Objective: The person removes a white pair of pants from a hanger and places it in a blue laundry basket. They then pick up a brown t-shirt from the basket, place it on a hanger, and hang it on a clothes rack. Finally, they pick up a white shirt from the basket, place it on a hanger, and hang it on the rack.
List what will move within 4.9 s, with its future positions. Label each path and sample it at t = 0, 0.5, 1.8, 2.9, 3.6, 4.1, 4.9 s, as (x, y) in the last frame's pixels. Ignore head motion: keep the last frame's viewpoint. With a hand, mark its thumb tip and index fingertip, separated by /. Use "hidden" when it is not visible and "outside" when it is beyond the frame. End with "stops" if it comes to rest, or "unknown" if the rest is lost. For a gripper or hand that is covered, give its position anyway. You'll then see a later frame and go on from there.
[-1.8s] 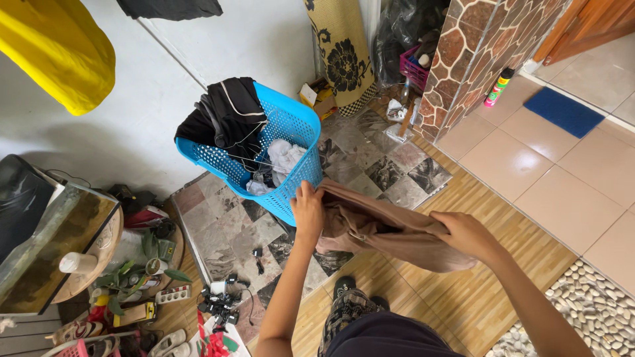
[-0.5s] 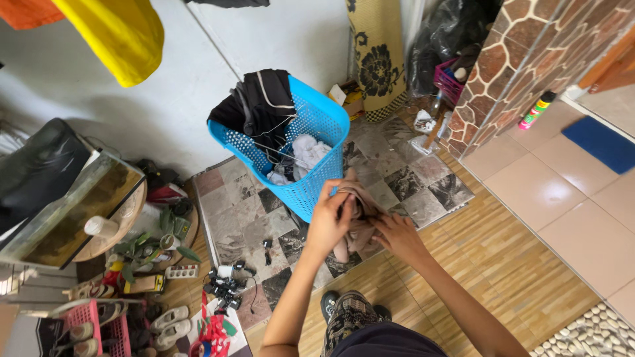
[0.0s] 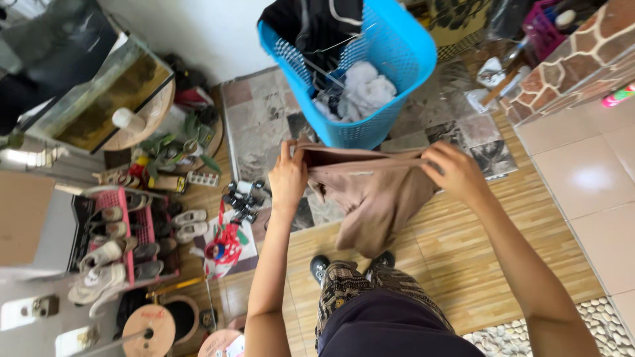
brown t-shirt: (372, 190) (327, 154) (405, 178) (413, 183) (363, 173) (298, 166) (248, 67)
left hand: (301, 161)/(302, 148) (250, 155)/(245, 147) (312, 203)/(310, 202) (326, 187)/(319, 182) (279, 197)/(280, 176) (235, 135)/(234, 121) (203, 61)/(203, 43)
right hand: (423, 165)/(427, 158) (386, 134)/(375, 126) (431, 129)/(428, 121) (418, 140)/(412, 141) (374, 95)/(373, 95) (345, 104)/(342, 110) (316, 50)/(317, 43)

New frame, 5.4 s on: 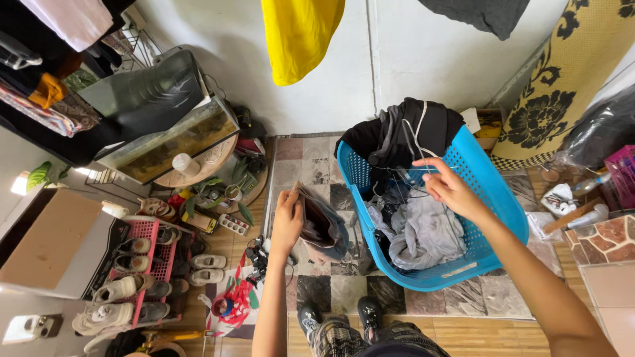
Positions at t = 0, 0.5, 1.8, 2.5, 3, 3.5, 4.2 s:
brown t-shirt: (323, 228) (286, 220) (208, 197) (187, 152) (206, 146) (208, 175) (150, 181)
silver wire hanger: (409, 164) (286, 195) (264, 184) (235, 145) (244, 136) (266, 142) (234, 164)
left hand: (299, 201)/(301, 190) (247, 176)/(277, 175) (193, 152)/(194, 153) (208, 174)/(204, 161) (165, 120)/(158, 112) (157, 116)/(158, 124) (95, 93)/(98, 102)
right hand: (425, 179)/(416, 169) (310, 214)/(285, 195) (272, 191)/(270, 191) (249, 155)/(246, 156) (257, 151)/(253, 149) (282, 153)/(278, 149) (266, 158)/(266, 176)

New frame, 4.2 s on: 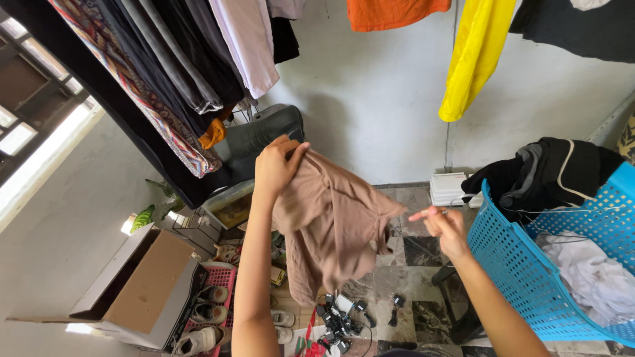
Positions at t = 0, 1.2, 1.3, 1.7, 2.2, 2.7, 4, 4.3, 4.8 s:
brown t-shirt: (332, 223) (411, 232) (414, 235) (410, 252) (399, 250) (333, 201) (316, 186) (304, 178) (303, 175)
silver wire hanger: (412, 213) (489, 170) (465, 171) (375, 192) (355, 167) (321, 134) (253, 120) (245, 111) (293, 106)
left hand: (306, 143)/(299, 150) (408, 171)/(391, 175) (390, 175)/(373, 179) (327, 203)/(316, 205) (304, 181)/(295, 184) (255, 144)/(252, 149) (233, 142)/(232, 143) (230, 132)/(230, 132) (278, 135)/(287, 136)
right hand: (431, 209)/(426, 228) (444, 242)/(451, 221) (468, 236)/(473, 222) (522, 222)/(525, 216) (425, 172)/(436, 175) (358, 127)/(349, 125) (405, 98)/(415, 103) (384, 111)/(387, 99) (321, 146)/(323, 144)

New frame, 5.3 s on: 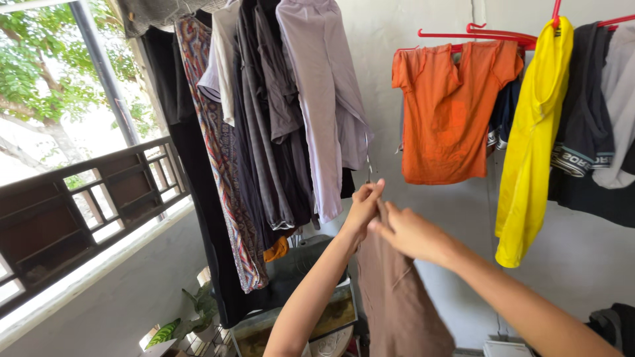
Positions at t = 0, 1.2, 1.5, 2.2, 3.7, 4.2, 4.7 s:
brown t-shirt: (397, 297) (403, 137) (386, 108) (363, 91) hidden hidden (292, 183)
silver wire hanger: (370, 180) (374, 12) outside outside hidden hidden hidden
left hand: (382, 184)/(381, 191) (327, 161)/(323, 143) (331, 152)/(327, 135) (335, 140)/(333, 126) (392, 267)/(394, 254) (459, 311)/(464, 295) outside
right hand: (369, 226)/(386, 212) (415, 36)/(411, 24) (392, 2)/outside outside (393, 228)/(390, 217) (570, 339)/(568, 325) outside

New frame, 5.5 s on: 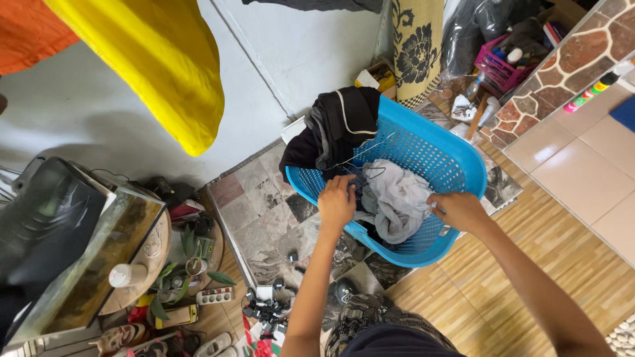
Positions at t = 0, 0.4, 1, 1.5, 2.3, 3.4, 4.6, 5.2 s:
white shirt: (399, 198) (393, 195) (407, 193) (420, 192) (438, 143) (214, 326) outside outside
left hand: (353, 186)/(352, 178) (353, 180)/(352, 175) (353, 174)/(353, 167) (360, 168)/(360, 162) (413, 179)/(404, 165) (211, 315)/(204, 304) outside (169, 346)/(171, 327)
right hand: (433, 210)/(430, 204) (402, 196)/(400, 181) (401, 175)/(399, 174) (421, 182)/(407, 184) (465, 102)/(432, 98) (352, 223)/(338, 222) (245, 324)/(237, 322) (233, 301)/(212, 284)

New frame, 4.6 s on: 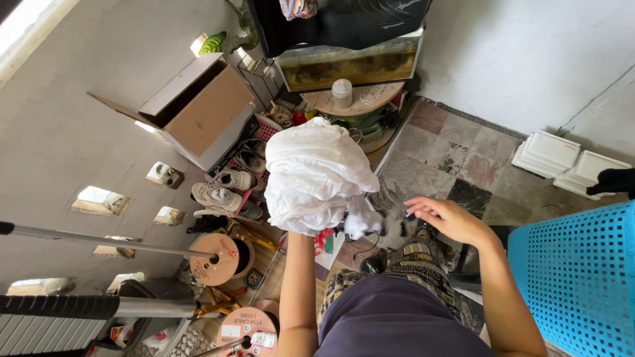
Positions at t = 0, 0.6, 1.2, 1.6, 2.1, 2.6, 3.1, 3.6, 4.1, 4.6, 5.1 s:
white shirt: (317, 177) (356, 163) (452, 165) (488, 202) (563, 287) outside (504, 268) (476, 221) (474, 214) (464, 221) (439, 205)
left hand: (314, 172)/(321, 162) (354, 156)/(364, 147) (383, 148)/(388, 140) (399, 135)/(405, 129) (432, 187)/(429, 176) (581, 323)/(588, 284) (504, 230)/(526, 220) (444, 172)/(454, 153) (437, 174)/(437, 176) (445, 189)/(448, 166) (450, 169)/(457, 170)
right hand: (417, 213)/(407, 203) (427, 190)/(428, 162) (531, 167)/(532, 144) (586, 249)/(601, 221) outside outside (532, 246)/(554, 228) (545, 205)/(542, 208) (507, 211)/(524, 183) (520, 223)/(521, 216) (495, 208)/(496, 196)

